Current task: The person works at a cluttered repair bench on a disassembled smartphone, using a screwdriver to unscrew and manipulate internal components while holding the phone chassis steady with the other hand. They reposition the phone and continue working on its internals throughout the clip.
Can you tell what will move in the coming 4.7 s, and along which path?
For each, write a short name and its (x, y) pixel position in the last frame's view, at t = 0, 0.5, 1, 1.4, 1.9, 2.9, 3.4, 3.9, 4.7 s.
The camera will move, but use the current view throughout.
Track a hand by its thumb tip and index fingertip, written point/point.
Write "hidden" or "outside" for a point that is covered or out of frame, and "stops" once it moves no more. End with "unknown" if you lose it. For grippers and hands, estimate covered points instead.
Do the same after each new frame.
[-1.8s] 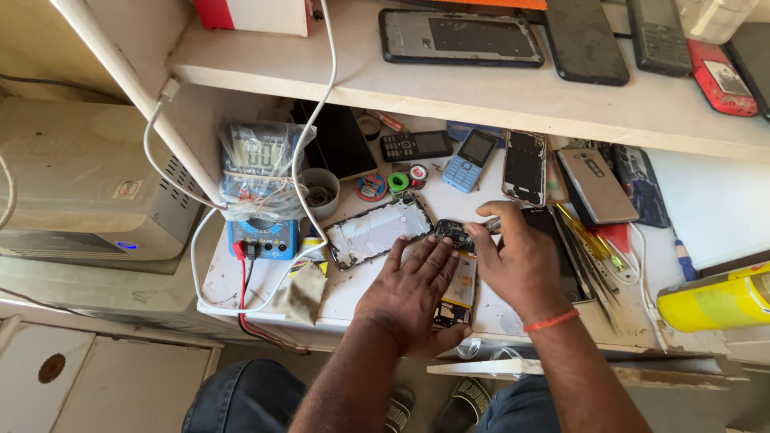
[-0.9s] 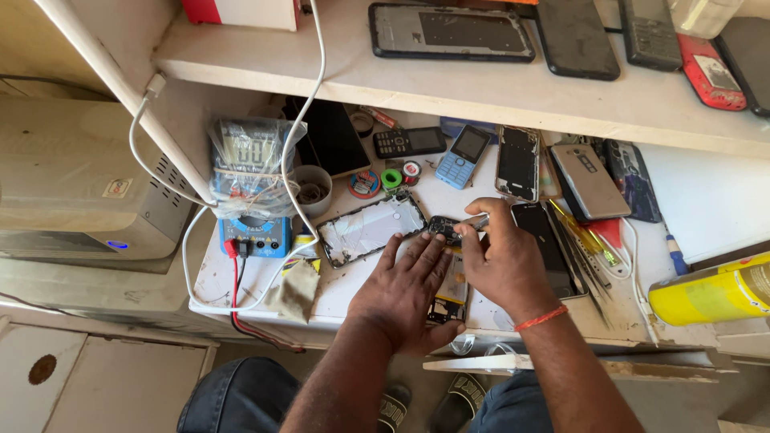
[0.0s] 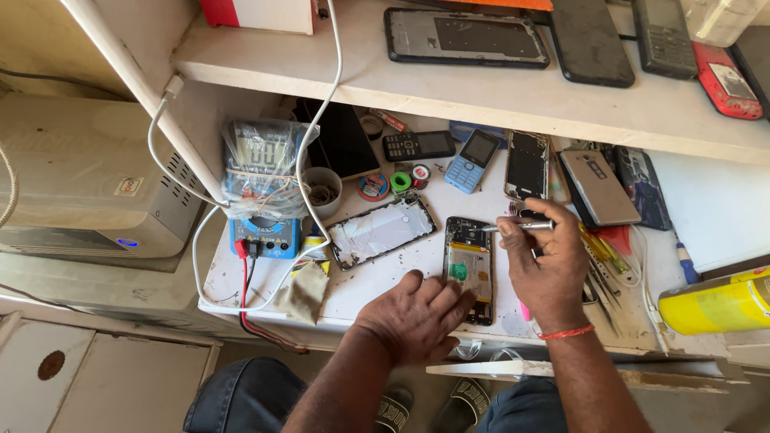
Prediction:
silver precision screwdriver: (520, 226) (469, 239) (464, 240) (460, 241) (445, 249) (533, 222) (523, 224) stops
left hand: (452, 344)/(468, 293) (452, 342)/(462, 300) (453, 342)/(463, 304) (452, 343)/(462, 306) (451, 344)/(454, 317) (450, 348)/(452, 278) stops
right hand: (504, 226)/(528, 202) (458, 241)/(481, 218) (452, 241)/(474, 222) (447, 242)/(468, 223) (432, 253)/(450, 231) (527, 216)/(553, 206) (514, 219)/(537, 208) (511, 220)/(537, 209) (510, 221)/(532, 204)

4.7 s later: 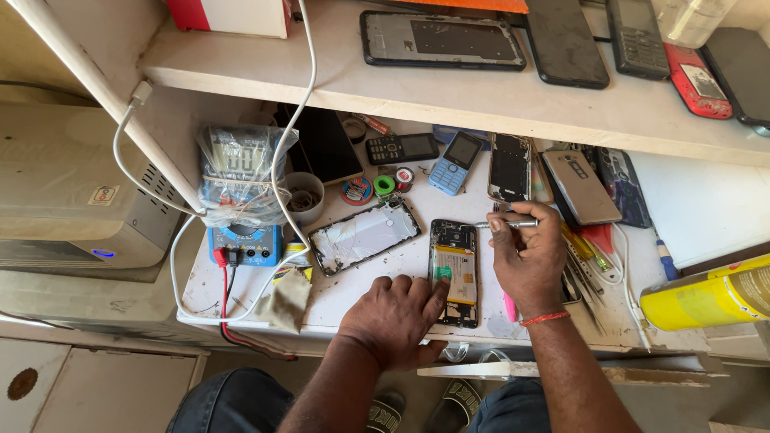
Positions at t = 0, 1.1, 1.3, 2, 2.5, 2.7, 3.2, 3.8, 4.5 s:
silver precision screwdriver: (503, 224) (500, 227) (493, 224) (487, 208) stops
right hand: (494, 222)/(516, 205) (492, 226)/(510, 208) (481, 222)/(497, 204) (476, 204)/(488, 187) (473, 209)/(486, 187) (474, 207)/(490, 190) (468, 207)/(487, 190) stops

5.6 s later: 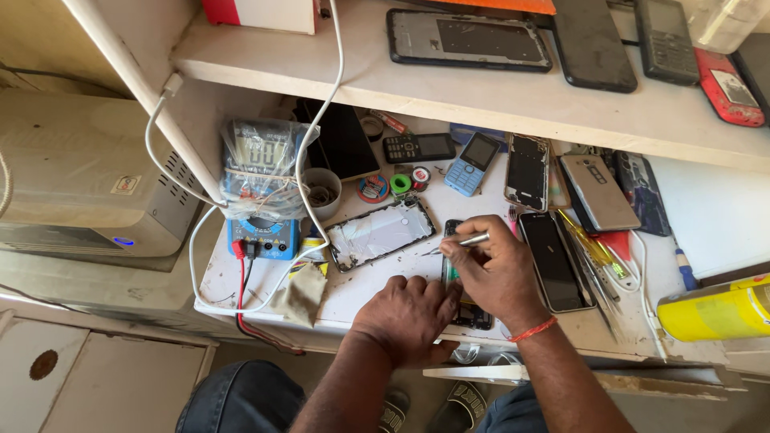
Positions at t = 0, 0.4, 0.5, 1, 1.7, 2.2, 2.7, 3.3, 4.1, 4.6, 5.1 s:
silver precision screwdriver: (461, 243) (439, 250) (436, 251) (476, 233) (496, 219) (493, 218) (492, 220) (491, 219) (477, 208) (471, 203) (466, 201)
left hand: (450, 350)/(452, 285) (449, 352)/(439, 308) (449, 352)/(439, 307) (451, 350)/(453, 284) stops
right hand: (444, 247)/(460, 235) (425, 254)/(441, 239) (423, 255)/(439, 240) (463, 235)/(480, 222) (487, 218)/(508, 207) (482, 218)/(503, 207) (480, 220)/(500, 209) (480, 218)/(500, 207) (469, 211)/(484, 192) (463, 200)/(473, 187) (451, 197)/(476, 180)

